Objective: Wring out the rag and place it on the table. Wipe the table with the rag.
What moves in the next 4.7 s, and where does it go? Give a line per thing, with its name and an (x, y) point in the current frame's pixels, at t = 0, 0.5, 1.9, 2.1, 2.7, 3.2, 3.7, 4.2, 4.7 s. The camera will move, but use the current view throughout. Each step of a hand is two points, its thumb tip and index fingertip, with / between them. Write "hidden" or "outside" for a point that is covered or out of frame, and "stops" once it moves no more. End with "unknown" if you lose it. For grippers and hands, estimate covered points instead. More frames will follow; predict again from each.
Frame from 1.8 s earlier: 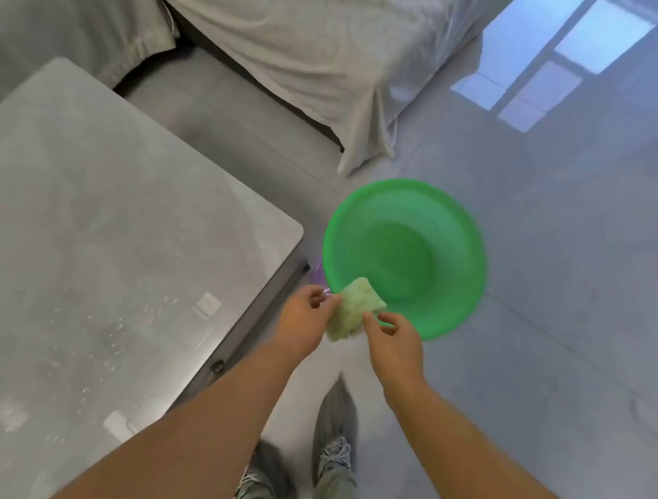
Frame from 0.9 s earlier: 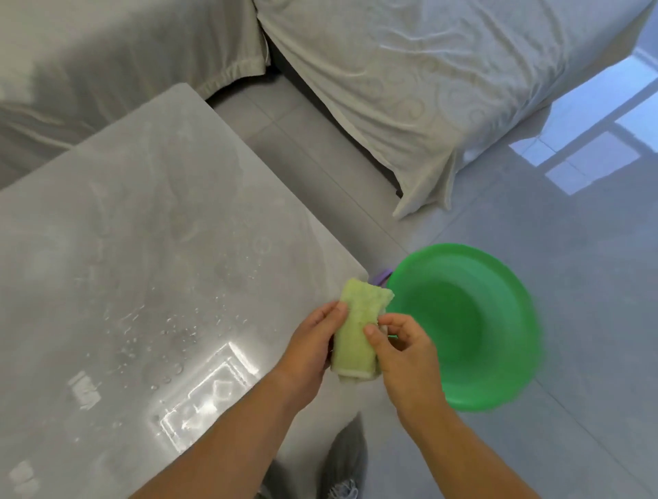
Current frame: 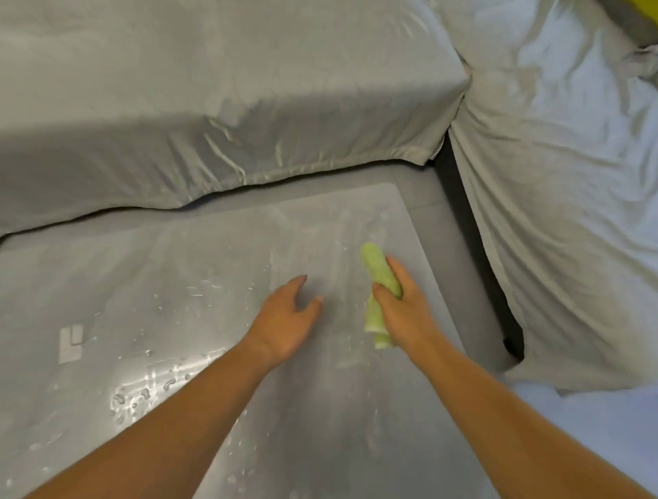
light green rag: (380, 292) (364, 209) (321, 237) (314, 205) (349, 253) (362, 263) (315, 236) (336, 216) (338, 238)
left hand: (319, 295)/(304, 271) (303, 264)/(267, 232) (285, 261)/(266, 232) (284, 260)/(265, 233) (285, 261)/(266, 232) (288, 262)/(266, 233) (288, 263)/(266, 236) (295, 269)/(266, 237) (310, 330)/(287, 298)
right hand: (378, 282)/(379, 253) (349, 229)/(359, 200) (338, 255)/(316, 231) (314, 229)/(307, 201) (359, 278)/(341, 250) (372, 284)/(356, 257) (329, 259)/(309, 234) (342, 239)/(329, 212) (345, 262)/(333, 233)

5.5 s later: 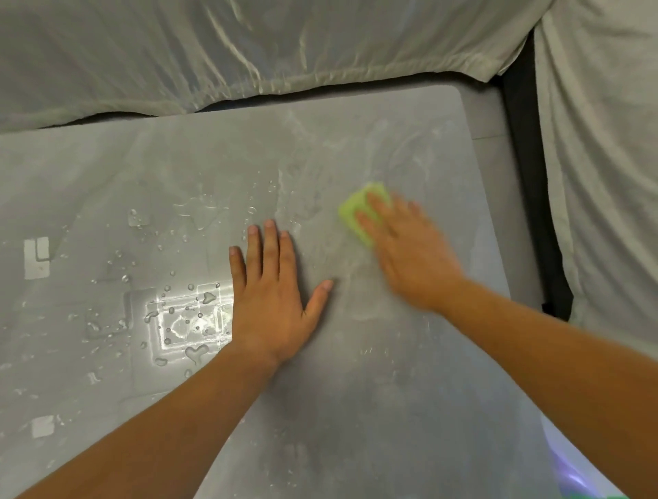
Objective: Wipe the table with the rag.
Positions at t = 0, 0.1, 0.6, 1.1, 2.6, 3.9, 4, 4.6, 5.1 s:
light green rag: (369, 214) (391, 179) (434, 188) (465, 221) (338, 347) (479, 350) (476, 369) (427, 376) (350, 360)
left hand: (327, 275)/(282, 230) (328, 276)/(282, 231) (337, 286)/(293, 230) (340, 288)/(294, 230) (318, 362)/(299, 315) (352, 382)/(318, 321) (353, 382)/(317, 321) (330, 403)/(302, 351) (298, 432)/(295, 370)
right hand: (382, 244)/(361, 206) (386, 210)/(384, 169) (426, 220)/(430, 179) (451, 253)/(460, 211) (352, 387)/(324, 353) (471, 386)/(474, 342) (471, 410)/(469, 363) (430, 417)/(418, 373) (365, 398)/(343, 358)

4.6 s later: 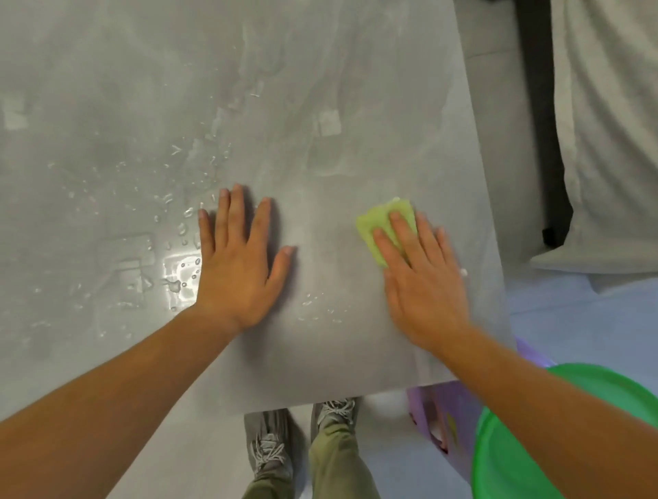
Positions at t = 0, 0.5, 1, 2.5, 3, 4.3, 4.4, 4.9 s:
light green rag: (389, 230) (311, 211) (327, 235) (439, 260) (291, 249) outside outside (182, 15)
left hand: (287, 243)/(263, 198) (253, 262)/(256, 216) (261, 261)/(255, 216) (303, 319)/(298, 276) (181, 275)/(168, 234) (161, 73)/(145, 40) (160, 72)/(146, 42) (161, 75)/(143, 45)
right hand: (390, 270)/(379, 227) (326, 250)/(304, 208) (328, 278)/(319, 230) (415, 299)/(432, 252) (287, 298)/(283, 245) (257, 0)/outside (242, 31)/outside (207, 49)/(177, 15)

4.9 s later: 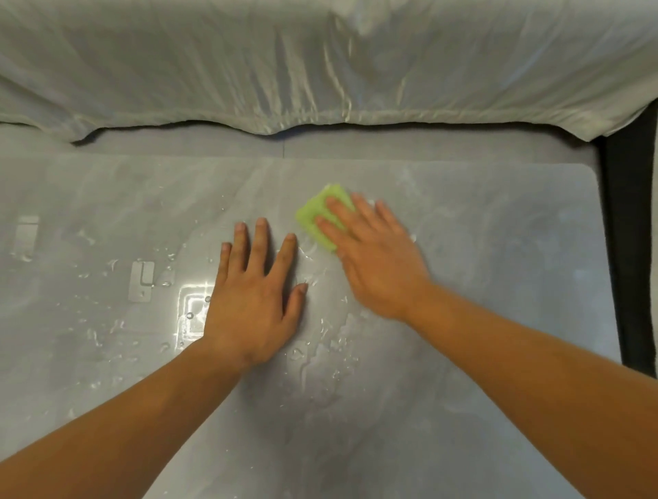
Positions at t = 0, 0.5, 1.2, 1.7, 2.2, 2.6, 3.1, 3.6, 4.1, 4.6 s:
light green rag: (329, 217) (315, 197) (329, 262) (327, 297) (296, 263) (276, 288) (321, 290) (360, 300) (273, 292) (259, 340)
left hand: (301, 280)/(283, 237) (290, 294)/(258, 236) (295, 312)/(252, 241) (294, 317)/(251, 244) (273, 343)/(238, 272) (272, 359)/(219, 267) (271, 379)/(228, 271) (267, 383)/(229, 313) (250, 428)/(211, 335) (250, 425)/(210, 339)
right hand: (347, 252)/(324, 214) (334, 231)/(311, 192) (345, 302)/(322, 260) (344, 335)/(321, 295) (307, 298)/(290, 257) (306, 318)/(273, 286) (335, 323)/(314, 287) (360, 335)/(354, 293) (275, 334)/(269, 288) (268, 382)/(255, 337)

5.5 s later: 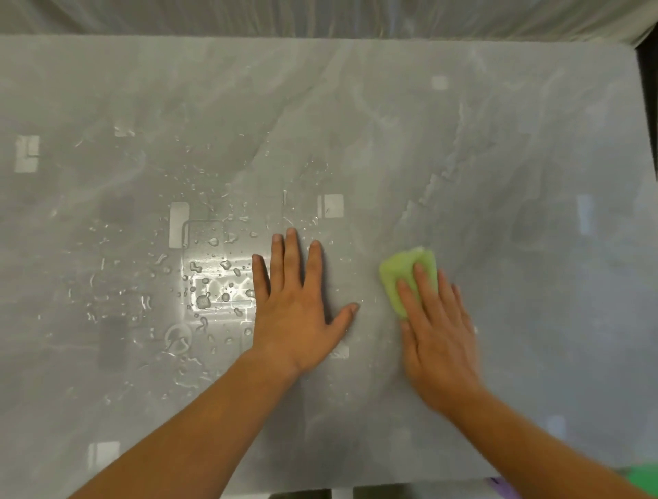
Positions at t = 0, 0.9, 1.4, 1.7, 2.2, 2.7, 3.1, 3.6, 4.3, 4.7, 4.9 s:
light green rag: (409, 281) (358, 260) (393, 321) (391, 268) (349, 310) (339, 381) (366, 363) (381, 378) (323, 386) (306, 411) (332, 247)
left hand: (357, 298)/(313, 236) (331, 321)/(304, 265) (341, 334)/(305, 267) (336, 328)/(305, 265) (306, 376)/(289, 317) (297, 380)/(290, 323) (297, 404)/(296, 345) (313, 401)/(297, 345) (270, 338)/(254, 290) (274, 304)/(256, 264) (262, 288)/(248, 260)
right hand: (406, 318)/(405, 273) (373, 299)/(352, 259) (407, 361)/(389, 319) (392, 307)/(382, 264) (356, 352)/(342, 308) (353, 423)/(336, 379) (374, 409)/(359, 360) (391, 421)/(377, 376) (355, 417)/(320, 386) (340, 445)/(300, 421) (350, 283)/(327, 246)

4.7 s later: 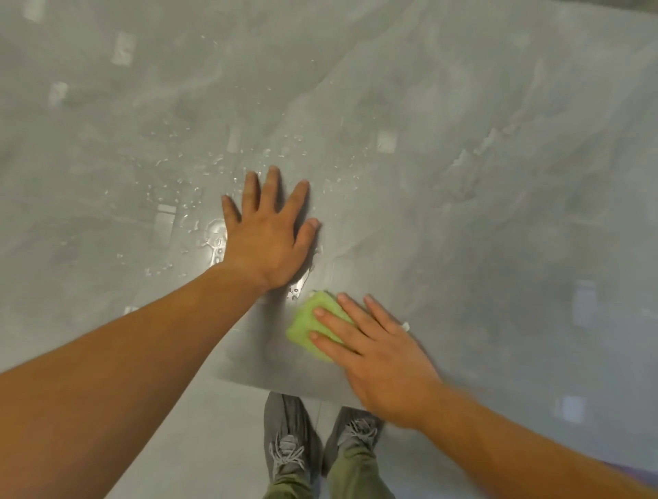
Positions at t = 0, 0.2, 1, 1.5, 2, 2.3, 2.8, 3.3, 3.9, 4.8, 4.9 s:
light green rag: (321, 325) (378, 177) (378, 41) (373, 3) outside (350, 5) (374, 20) (369, 54) (305, 66) (341, 126) (383, 101)
left hand: (312, 217)/(302, 180) (305, 197)/(296, 173) (312, 59)/(307, 23) (308, 52)/(304, 21) (295, 60)/(290, 22) (298, 65)/(289, 23) (287, 86)/(281, 51) (282, 96)/(273, 62) (282, 102)/(270, 61) (265, 125)/(260, 89) (264, 128)/(260, 89)
right hand: (347, 364)/(314, 330) (388, 216)/(372, 177) (376, 76)/(372, 46) (377, 36)/(368, 1) (355, 2)/outside (356, 37)/(347, 3) (367, 54)/(369, 18) (358, 91)/(361, 51) (327, 99)/(303, 69) (356, 159)/(337, 123) (382, 136)/(376, 98)

